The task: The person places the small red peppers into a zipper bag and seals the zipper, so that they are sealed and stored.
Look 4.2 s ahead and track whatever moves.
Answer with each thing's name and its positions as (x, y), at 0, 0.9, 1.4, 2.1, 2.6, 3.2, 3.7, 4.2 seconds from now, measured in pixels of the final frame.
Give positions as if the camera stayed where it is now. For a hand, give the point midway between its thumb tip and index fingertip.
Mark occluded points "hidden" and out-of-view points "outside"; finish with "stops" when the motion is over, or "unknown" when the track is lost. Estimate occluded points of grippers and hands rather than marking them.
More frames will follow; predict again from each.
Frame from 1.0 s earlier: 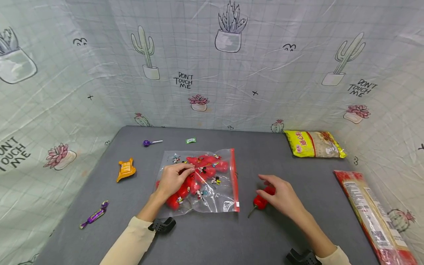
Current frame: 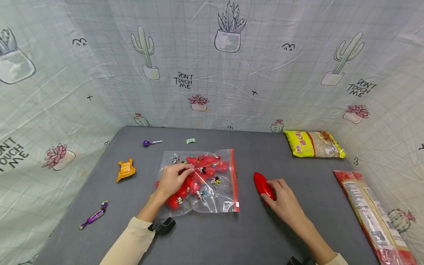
small red pepper: (264, 187) (263, 182) (253, 173) (244, 165) (238, 163) (234, 166) (226, 170) (220, 170)
right hand: (264, 191) (269, 188) (259, 179) (247, 170) (242, 166) (240, 168) (234, 170) (231, 171)

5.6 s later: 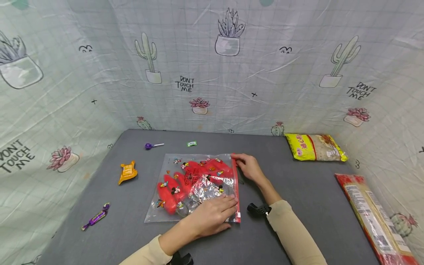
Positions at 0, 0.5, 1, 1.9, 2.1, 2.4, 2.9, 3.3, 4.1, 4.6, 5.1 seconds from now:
small red pepper: hidden hidden (257, 159) (263, 161) (263, 165) (263, 164) (262, 162) (262, 162) hidden hidden hidden
clear zipper bag with red seal: (196, 186) (208, 178) (228, 164) stops
left hand: (234, 216) (229, 198) (183, 143) (185, 140) (190, 143) (183, 140) (183, 140) (185, 140) stops
right hand: (233, 159) (249, 152) (274, 141) (276, 139) (272, 142) (283, 138) (278, 140) (260, 144) (242, 138) (225, 139) (191, 139)

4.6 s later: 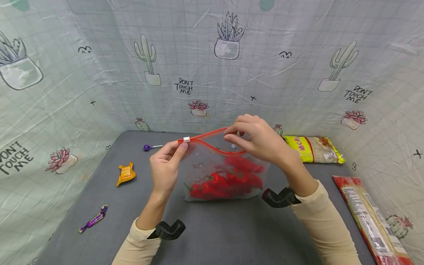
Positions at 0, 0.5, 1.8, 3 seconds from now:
left hand: (185, 144) (185, 144) (173, 140) unknown
right hand: (223, 141) (190, 141) (268, 144) unknown

